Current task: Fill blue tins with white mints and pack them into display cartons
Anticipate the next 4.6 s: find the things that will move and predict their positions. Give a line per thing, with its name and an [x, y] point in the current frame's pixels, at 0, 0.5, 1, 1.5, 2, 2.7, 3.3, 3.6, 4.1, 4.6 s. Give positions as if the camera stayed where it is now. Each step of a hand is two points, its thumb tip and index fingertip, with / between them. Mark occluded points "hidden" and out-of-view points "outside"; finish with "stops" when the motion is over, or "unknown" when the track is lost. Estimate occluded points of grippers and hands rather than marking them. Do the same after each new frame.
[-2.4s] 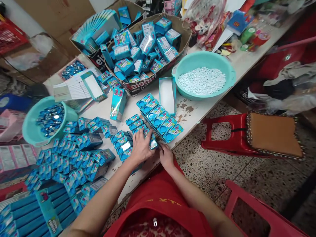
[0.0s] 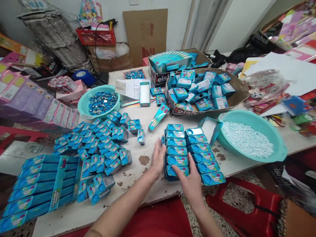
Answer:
teal display carton: [159, 117] [159, 100] [45, 120] [145, 171] [139, 178] [147, 177] [148, 176] stops
teal display carton: [159, 117] [162, 99] [164, 105] [163, 101] stops
bunch of blue tins: hidden hidden hidden [116, 162] [120, 159] [113, 171] [149, 162] [148, 160] [148, 159] hidden
left hand: [160, 137]/[155, 131] [154, 111]/[152, 115] [68, 137]/[70, 149] [136, 179]/[134, 170] [121, 172]/[118, 153] [115, 181]/[106, 151] [148, 173]/[152, 152] [152, 175]/[154, 153] [145, 174]/[154, 155] [133, 130]/[138, 118]
right hand: [175, 163]/[187, 151] [171, 131]/[184, 117] [148, 104]/[153, 102] [158, 105]/[161, 102] [131, 165]/[126, 149] [154, 182]/[156, 173] [159, 186]/[157, 181] [159, 186]/[157, 179] [151, 180]/[155, 166] [139, 147]/[134, 140]

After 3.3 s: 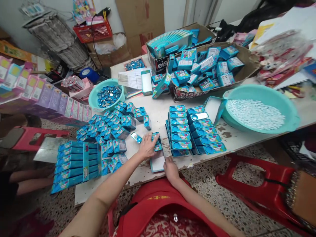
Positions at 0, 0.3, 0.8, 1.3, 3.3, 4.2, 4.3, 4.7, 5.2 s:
teal display carton: [157, 155] [157, 153] [158, 153] [157, 154] [157, 154] [158, 151] [159, 151] [156, 148] [155, 144]
bunch of blue tins: [141, 115] [141, 115] [141, 115] [143, 116] [152, 116] [141, 123] [147, 147] [158, 155] [158, 152]
left hand: [156, 151]/[158, 133] [159, 153]/[160, 134] [153, 152]/[160, 136] [139, 117]/[142, 105] [146, 123]/[155, 110] [140, 129]/[140, 109] [141, 153]/[146, 129] [158, 165]/[164, 149] [162, 163]/[168, 148]
right hand: [167, 162]/[165, 159] [167, 162]/[165, 157] [159, 158]/[162, 147] [145, 129]/[140, 124] [153, 112]/[159, 109] [165, 162]/[164, 157] [165, 163]/[164, 158] stops

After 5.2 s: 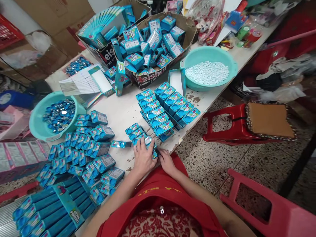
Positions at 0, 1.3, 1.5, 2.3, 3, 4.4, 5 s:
teal display carton: [142, 142] [146, 147] [141, 135] [134, 122] stops
teal display carton: [120, 78] [120, 78] [120, 78] [143, 151] [153, 160] [147, 161] [147, 160]
bunch of blue tins: [136, 133] [137, 136] [135, 124] [130, 113] stops
bunch of blue tins: [148, 147] [150, 154] [143, 142] [136, 129] stops
blue tin: [119, 144] [119, 144] [119, 144] [119, 144] [119, 144] [115, 138] [128, 168]
bunch of blue tins: hidden hidden hidden [90, 138] [98, 137] [108, 135] [124, 161]
left hand: [155, 156]/[154, 138] [138, 138]/[125, 135] [133, 126]/[122, 122] [123, 162]/[127, 159] [105, 134]/[99, 131] [120, 132]/[113, 125] [127, 163]/[124, 143]
right hand: [161, 155]/[155, 148] [149, 155]/[154, 145] [142, 145]/[149, 136] [135, 147]/[138, 136] [156, 154]/[148, 149] [149, 155]/[148, 150] [151, 153]/[149, 153]

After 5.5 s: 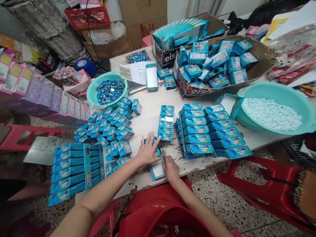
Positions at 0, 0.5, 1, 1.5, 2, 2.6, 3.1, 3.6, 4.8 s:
teal display carton: [155, 162] [153, 165] [153, 163] [153, 163] [153, 163] [155, 162] [151, 155] [151, 158] [167, 121]
bunch of blue tins: [152, 146] [150, 144] [150, 144] [150, 144] [150, 144] [150, 144] [150, 144] [151, 146] [168, 106]
bunch of blue tins: [133, 106] [133, 106] [132, 106] [136, 105] [140, 108] [141, 147] [156, 166] [158, 168] [166, 128]
left hand: [159, 157]/[160, 137] [149, 143]/[148, 128] [131, 97]/[123, 99] [136, 105]/[132, 98] [144, 109]/[137, 100] [136, 158]/[137, 133] [155, 178]/[162, 160] [166, 175]/[164, 153] unknown
right hand: [164, 163]/[163, 156] [158, 156]/[156, 145] [148, 135]/[147, 128] [138, 112]/[141, 98] [139, 115]/[149, 101] [165, 173]/[163, 165] [166, 174]/[162, 164] [166, 171]/[162, 163] [169, 124]/[175, 116]

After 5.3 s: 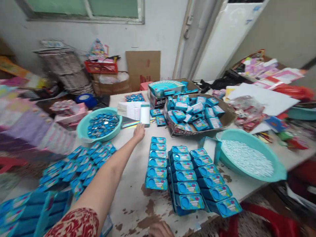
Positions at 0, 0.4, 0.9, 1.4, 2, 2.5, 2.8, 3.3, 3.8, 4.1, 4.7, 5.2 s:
teal display carton: [145, 115] [139, 117] outside outside [140, 234] [141, 233] [141, 233] [140, 229] [143, 218] [140, 223] stops
teal display carton: [145, 115] [139, 117] outside outside [135, 164] stops
bunch of blue tins: hidden hidden outside outside outside outside outside outside [139, 200] stops
bunch of blue tins: hidden hidden [92, 201] [92, 201] [92, 201] [92, 201] [92, 201] [92, 201] [92, 201] [95, 198] [108, 200] [105, 204]
left hand: [143, 130]/[145, 125] [143, 126]/[143, 128] outside outside/[50, 230] [75, 229]/[77, 212] outside/[75, 229] outside/[84, 226] outside/[119, 218] [145, 221]/[150, 191] [105, 201]/[83, 192] [94, 221]/[97, 203] outside/[93, 222]

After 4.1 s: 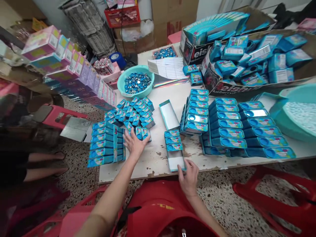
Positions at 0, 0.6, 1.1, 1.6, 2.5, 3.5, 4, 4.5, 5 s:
teal display carton: [169, 115] [169, 115] [169, 115] [169, 115] [169, 115] [169, 115] [169, 115] [169, 115] [160, 131]
bunch of blue tins: [140, 134] [149, 137] [147, 139] [147, 141] [141, 143] [177, 161] [178, 158] [176, 158] [175, 160]
left hand: [149, 135]/[133, 128] [142, 146]/[142, 137] [137, 153]/[142, 146] [143, 152]/[145, 140] [146, 150]/[135, 134] [176, 171]/[182, 153] [181, 169]/[186, 151] [175, 142]/[171, 128] unknown
right hand: [179, 166]/[183, 158] [152, 145]/[153, 136] [152, 141]/[151, 134] [152, 134]/[151, 126] [146, 152]/[149, 139] [186, 166]/[183, 159] [186, 168]/[184, 157] [191, 166]/[188, 159] [177, 150]/[179, 145]

